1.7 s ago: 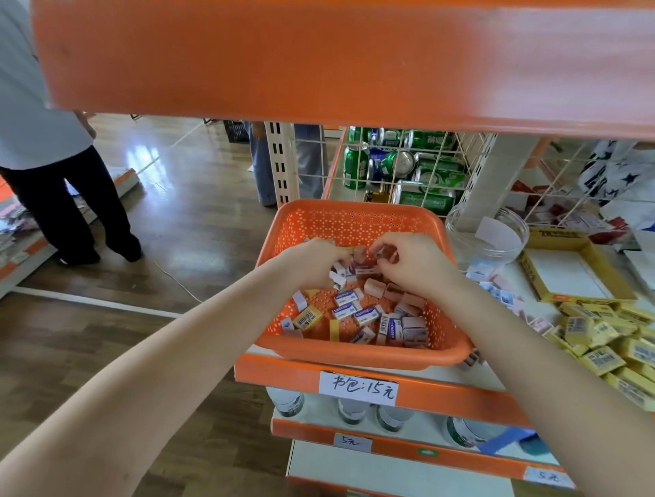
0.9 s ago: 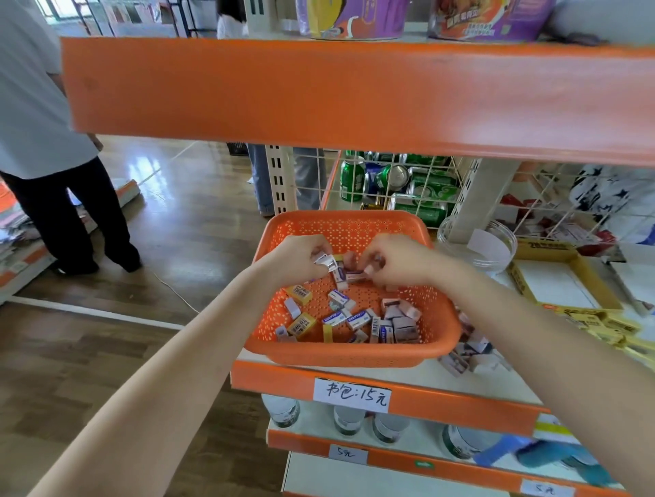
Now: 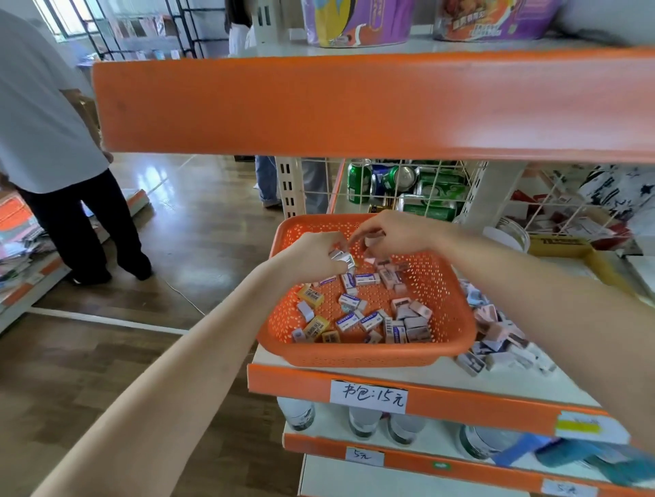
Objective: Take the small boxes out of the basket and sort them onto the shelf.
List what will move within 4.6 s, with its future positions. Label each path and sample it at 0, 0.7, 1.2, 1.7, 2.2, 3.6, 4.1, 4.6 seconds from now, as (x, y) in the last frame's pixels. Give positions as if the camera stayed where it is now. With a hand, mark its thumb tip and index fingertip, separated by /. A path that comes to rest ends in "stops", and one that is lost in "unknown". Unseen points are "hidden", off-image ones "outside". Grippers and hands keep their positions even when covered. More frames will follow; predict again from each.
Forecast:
small white box: (341, 256) (503, 281) hidden hidden hidden hidden hidden hidden
small pink box: (372, 241) (556, 297) (518, 295) hidden hidden hidden hidden hidden
small blue-and-white box: (348, 322) (348, 322) (348, 322) (348, 322) (345, 315) (600, 296) outside outside
small blue-and-white box: (372, 321) (372, 321) (372, 321) (372, 321) (368, 323) outside outside outside
left hand: (345, 262)/(349, 249) (496, 294)/(523, 285) (471, 269)/(497, 260) (356, 317)/(366, 294) (336, 323)/(346, 305) (585, 310)/(595, 291) outside outside
right hand: (364, 256)/(344, 246) (541, 317)/(516, 288) (529, 292)/(506, 255) (404, 276)/(385, 258) (376, 324)/(362, 313) outside outside outside

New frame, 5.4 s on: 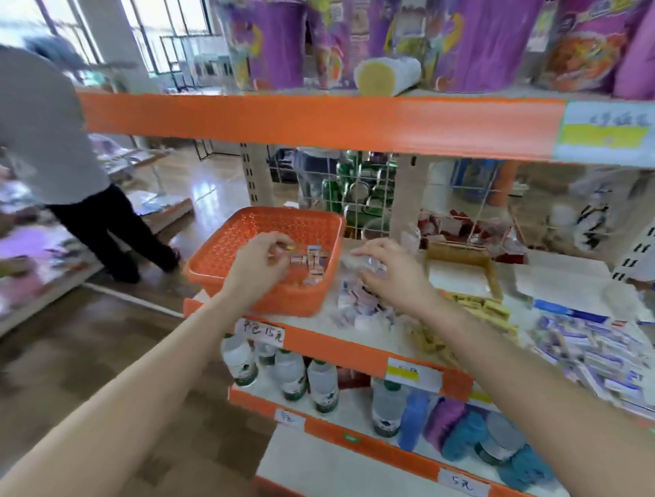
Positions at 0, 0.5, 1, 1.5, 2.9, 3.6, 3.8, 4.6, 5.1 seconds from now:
small blue-and-white box: hidden (260, 250) (268, 256) (278, 236) (562, 352) hidden hidden hidden hidden
small blue-and-white box: hidden (288, 254) (296, 268) (293, 241) (597, 369) hidden hidden hidden hidden
left hand: (284, 255)/(292, 245) (252, 250)/(260, 240) (261, 262)/(273, 245) (275, 239)/(279, 235) (549, 342)/(572, 343) (533, 333)/(541, 319) (434, 297)/(441, 287) (242, 248)/(248, 235) (269, 276)/(281, 270)
right hand: (358, 270)/(351, 255) (297, 252)/(291, 239) (294, 268)/(292, 264) (288, 246)/(290, 235) (612, 383)/(607, 366) (619, 349)/(600, 336) (494, 310)/(480, 302) (303, 256)/(297, 252) (296, 252)/(290, 245)

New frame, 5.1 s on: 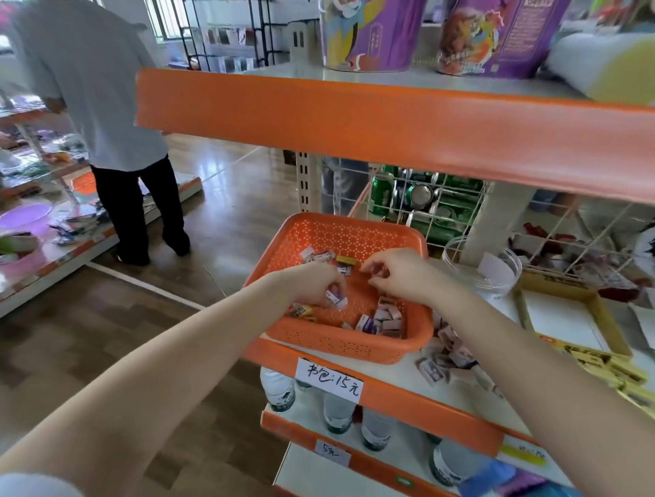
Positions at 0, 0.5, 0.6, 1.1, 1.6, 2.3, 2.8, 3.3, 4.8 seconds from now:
small blue-and-white box: (333, 296) (323, 264) (321, 263) (327, 253) (529, 273) outside outside hidden hidden
small blue-and-white box: (341, 282) (340, 283) (340, 284) (359, 275) (587, 300) outside outside hidden hidden
left hand: (330, 302)/(343, 293) (317, 276)/(313, 269) (317, 277)/(312, 268) (326, 266)/(333, 249) (528, 288)/(522, 273) outside outside (549, 290)/(557, 271) (314, 270)/(334, 253)
right hand: (370, 279)/(359, 268) (362, 281)/(330, 273) (359, 279)/(331, 276) (365, 276)/(355, 268) (600, 309)/(592, 292) outside outside (609, 327)/(599, 318) (354, 276)/(349, 260)

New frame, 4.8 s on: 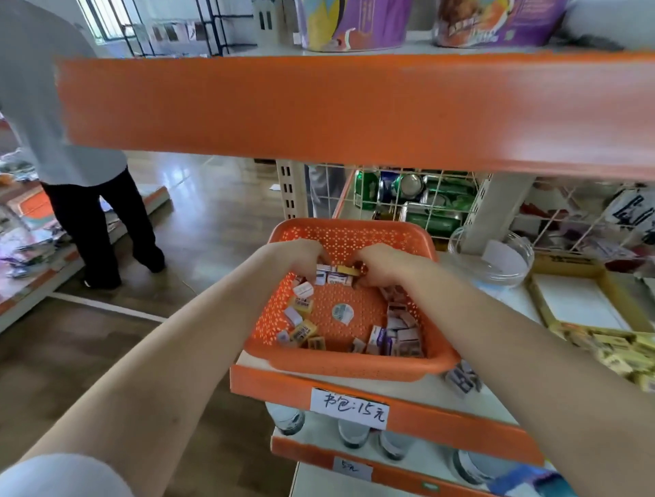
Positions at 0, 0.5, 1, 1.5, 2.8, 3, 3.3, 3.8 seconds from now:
small white box: (322, 273) (337, 265) (339, 235) (319, 215) (504, 290) (494, 303) hidden hidden
small pink box: (303, 290) (303, 290) (303, 290) (303, 289) (555, 300) (546, 316) (511, 315) hidden
left hand: (311, 282)/(329, 259) (330, 272)/(340, 246) (344, 235)/(343, 227) (328, 217)/(328, 206) (499, 291)/(513, 278) (491, 308)/(504, 295) (477, 312)/(487, 295) (472, 276)/(476, 270)
right hand: (356, 284)/(347, 265) (361, 277)/(359, 268) (355, 260)/(347, 258) (315, 300)/(293, 281) (536, 311)/(517, 287) (536, 329)/(527, 302) (507, 322)/(493, 292) (463, 357)/(459, 325)

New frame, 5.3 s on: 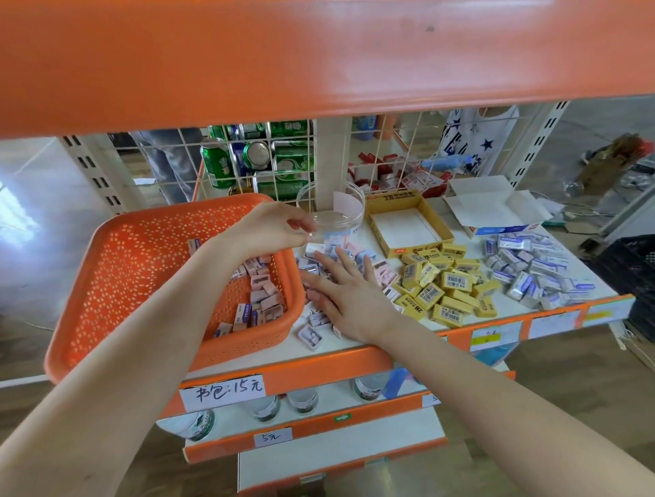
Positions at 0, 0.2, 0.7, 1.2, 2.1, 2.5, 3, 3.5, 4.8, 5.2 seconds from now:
small blue-and-white box: hidden hidden hidden (170, 294) (177, 285) (186, 284) (186, 292) (294, 209) (535, 258) hidden
small blue-and-white box: hidden hidden (232, 275) (232, 275) (228, 276) (226, 277) (220, 271) (359, 217) (568, 259) hidden
left hand: (308, 234)/(319, 228) (309, 234)/(318, 228) (305, 223)/(316, 215) (204, 266)/(216, 250) (165, 290)/(186, 261) (184, 296)/(197, 271) (186, 298)/(198, 291) (297, 221)/(300, 210) (530, 265)/(527, 245) (469, 258)/(467, 243)
right hand: (312, 290)/(296, 264) (308, 292)/(304, 261) (338, 241)/(329, 224) (238, 246)/(219, 221) (219, 280)/(214, 273) (234, 277)/(220, 267) (223, 273)/(215, 264) (356, 225)/(349, 211) (594, 257)/(573, 237) (510, 242)/(492, 228)

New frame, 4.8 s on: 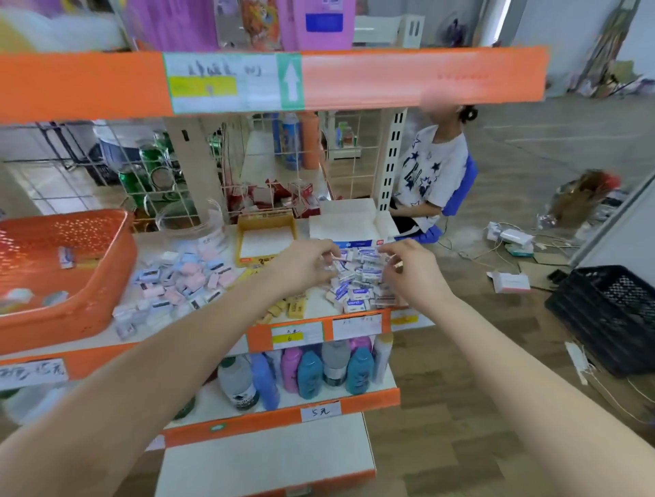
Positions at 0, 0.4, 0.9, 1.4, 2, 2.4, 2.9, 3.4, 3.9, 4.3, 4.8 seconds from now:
small pale pink box: (18, 296) (18, 296) (18, 296) (18, 296) (18, 295) (22, 286) outside outside (79, 202) (259, 217) (345, 272)
small blue-and-white box: outside outside outside outside outside outside outside (19, 296) (119, 217) (305, 230) (369, 284)
left hand: (336, 271)/(338, 254) (261, 261)/(266, 248) (20, 296)/(37, 268) outside (7, 301)/(31, 271) (21, 289)/(34, 279) outside outside/(1, 237) (93, 204)/(101, 197) (266, 220)/(266, 215) (342, 278)/(351, 265)
right hand: (391, 265)/(379, 248) (306, 249)/(294, 237) (113, 268)/(97, 263) (37, 272)/(20, 265) (51, 260)/(37, 236) (50, 276)/(44, 280) (8, 315)/outside (31, 308)/(26, 289) (123, 219)/(118, 211) (306, 233)/(304, 222) (373, 286)/(375, 279)

